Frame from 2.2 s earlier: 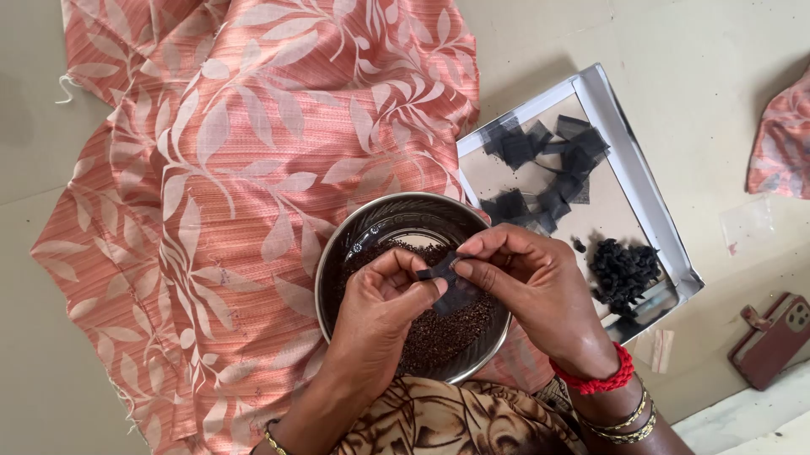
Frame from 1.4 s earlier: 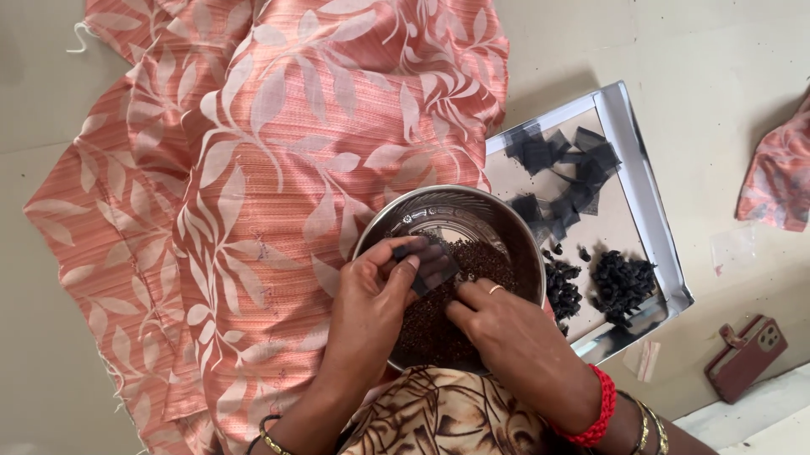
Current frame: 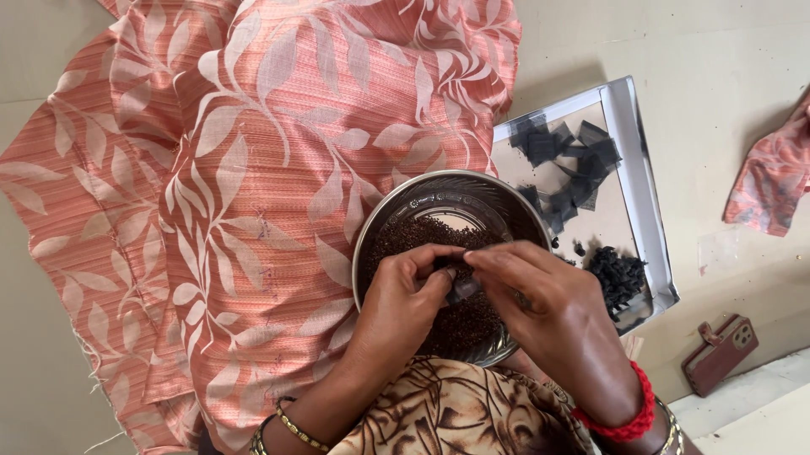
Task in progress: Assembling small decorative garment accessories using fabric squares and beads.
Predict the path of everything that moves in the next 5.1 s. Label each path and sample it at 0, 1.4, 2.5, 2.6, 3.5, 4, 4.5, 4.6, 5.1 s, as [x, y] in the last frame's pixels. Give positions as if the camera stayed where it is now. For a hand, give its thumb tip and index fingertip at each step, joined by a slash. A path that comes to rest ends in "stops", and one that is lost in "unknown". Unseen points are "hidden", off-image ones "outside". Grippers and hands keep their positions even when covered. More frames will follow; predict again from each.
left hand: [451, 273]/[468, 258] [447, 265]/[454, 255] [440, 265]/[446, 254] [443, 266]/[446, 254] [440, 269]/[455, 267] [444, 271]/[457, 271] [428, 277]/[444, 275] [427, 279]/[439, 275] [425, 282]/[435, 260]
right hand: [486, 284]/[475, 258] [483, 267]/[473, 258] [480, 259]/[469, 249] [481, 261]/[469, 251] [486, 266]/[471, 262] [493, 269]/[475, 262] [477, 274]/[471, 257] [475, 273]/[471, 261] [457, 269]/[453, 252]

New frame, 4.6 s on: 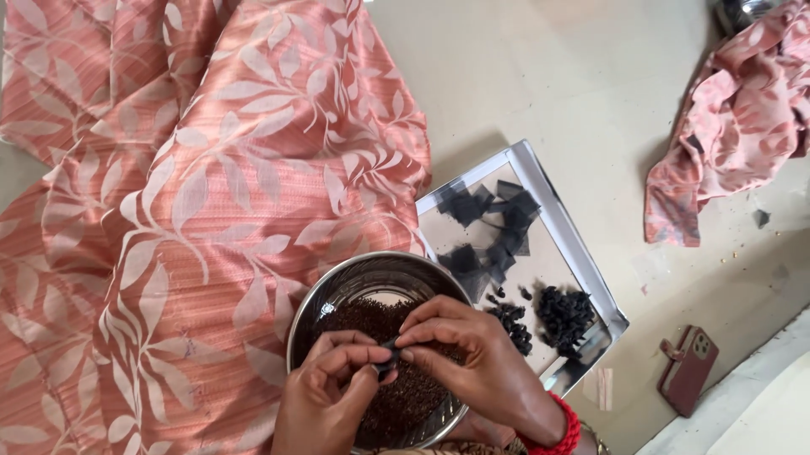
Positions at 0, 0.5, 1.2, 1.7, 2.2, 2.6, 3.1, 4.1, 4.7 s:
black mesh fabric square: [390, 354] [386, 356] [373, 365] [369, 366] [374, 366] [376, 368] [375, 378] [368, 374] [368, 372]
left hand: [374, 366]/[386, 360] [374, 369]/[382, 344] [365, 366]/[359, 356] [352, 370]/[364, 356] [368, 374]/[377, 355] [370, 377]/[371, 369] [370, 379]/[376, 371] [359, 370]/[366, 346] [365, 386]/[359, 364]
right hand: [409, 357]/[403, 346] [394, 355]/[387, 339] [384, 377]/[373, 357] [377, 378]/[373, 362] [382, 366]/[375, 361] [388, 368]/[377, 363] [385, 387]/[381, 377] [386, 387]/[375, 381] [384, 371]/[376, 358]

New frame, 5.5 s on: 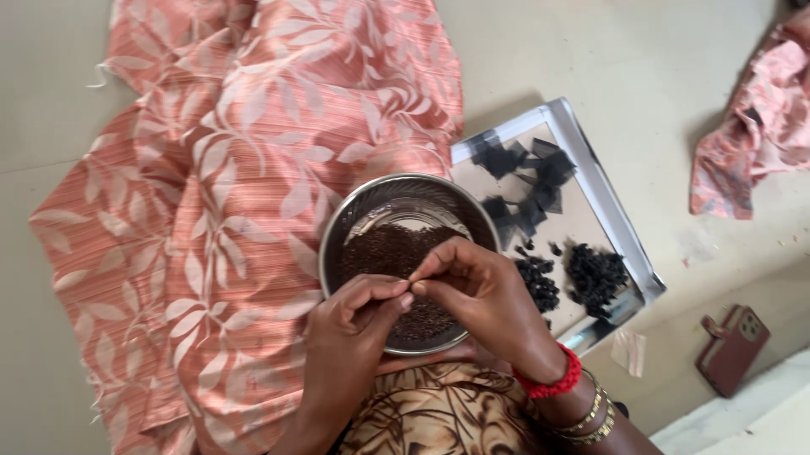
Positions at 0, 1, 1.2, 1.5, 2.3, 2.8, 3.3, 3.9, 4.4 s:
black mesh fabric square: [409, 287] [418, 281] [428, 279] [476, 247] hidden hidden hidden hidden hidden
small black mesh strip: hidden hidden hidden hidden hidden [498, 173] [495, 162] [513, 158] hidden
left hand: [406, 299]/[408, 291] [410, 298]/[412, 289] [420, 301]/[424, 276] [429, 298]/[408, 248] [415, 280]/[415, 267] [415, 281]/[417, 268] [417, 285]/[421, 272] [418, 290]/[421, 278] [411, 294]/[416, 283]
right hand: [421, 288]/[422, 276] [438, 280]/[439, 264] [438, 278]/[443, 261] [479, 254]/[485, 236] [497, 163]/[502, 146] [494, 174]/[497, 160] [496, 166]/[497, 159] [514, 167]/[521, 162] [480, 179]/[488, 166]

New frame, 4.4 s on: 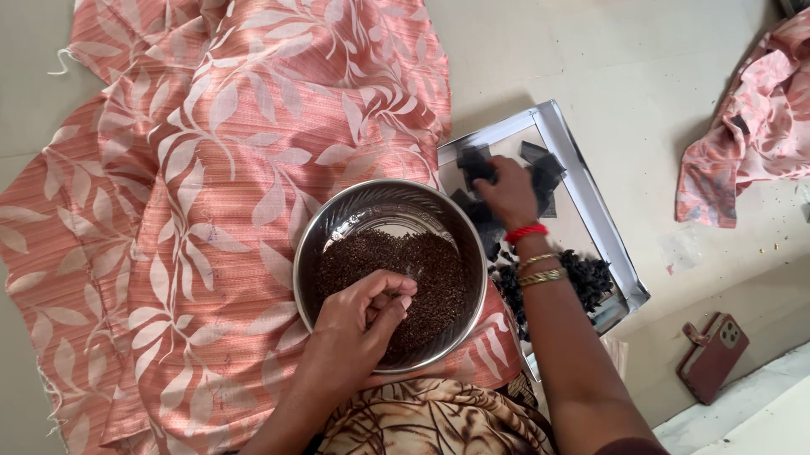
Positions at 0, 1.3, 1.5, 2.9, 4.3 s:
black mesh fabric square: [480, 171] [479, 209] [416, 247] [404, 284] [413, 278]
left hand: [408, 302]/[413, 291] [420, 253]/[415, 228] [403, 247]/[405, 242] [397, 282]/[411, 266] [395, 283]/[408, 265]
right hand: [478, 179]/[486, 166] [504, 188]/[484, 173] [436, 238]/[415, 216] [420, 286]/[407, 273] [439, 272]/[436, 258]

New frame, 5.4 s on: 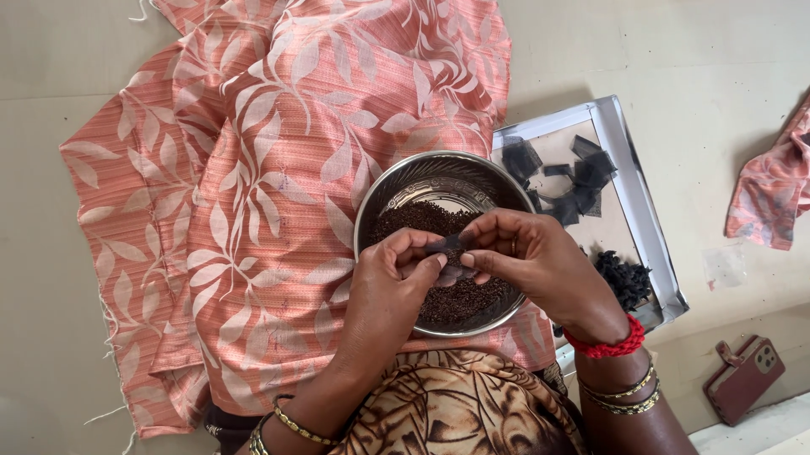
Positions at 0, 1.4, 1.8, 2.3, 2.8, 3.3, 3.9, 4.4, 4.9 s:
left hand: [441, 258]/[449, 251] [436, 260]/[449, 253] [466, 276]/[462, 255] [451, 260]/[456, 246] [450, 255]/[449, 219] [458, 260]/[454, 216] [456, 260]/[460, 252] [455, 264]/[456, 258] [451, 257]/[465, 256]
right hand: [468, 258]/[456, 246] [480, 259]/[465, 246] [480, 253]/[467, 248] [475, 252]/[465, 245] [466, 260]/[451, 241] [472, 256]/[464, 249] [475, 263]/[465, 256] [468, 284]/[457, 255] [482, 274]/[472, 264]

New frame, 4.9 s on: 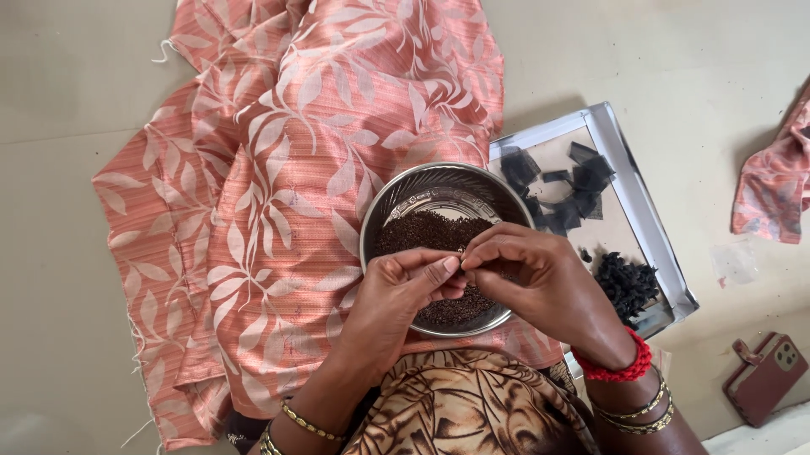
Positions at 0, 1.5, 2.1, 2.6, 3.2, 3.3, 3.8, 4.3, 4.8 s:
black mesh fabric square: [461, 260] [469, 261] [454, 266] [467, 270] [534, 244] hidden hidden hidden hidden
black mesh fabric square: hidden hidden hidden hidden hidden hidden [507, 160] [521, 204] [436, 256]
left hand: [448, 263]/[463, 262] [462, 276]/[460, 256] [442, 269]/[449, 256] [454, 292]/[463, 274] [439, 260]/[441, 249] [437, 259]/[442, 251] [441, 254]/[444, 248] [460, 232]/[450, 206] [423, 245]/[430, 243]
right hand: [478, 278]/[468, 269] [483, 262]/[482, 252] [471, 270]/[476, 257] [480, 272]/[483, 257] [543, 249]/[538, 239] [547, 203]/[546, 199] [512, 159]/[518, 158] [536, 189]/[536, 174] [453, 247]/[450, 217]

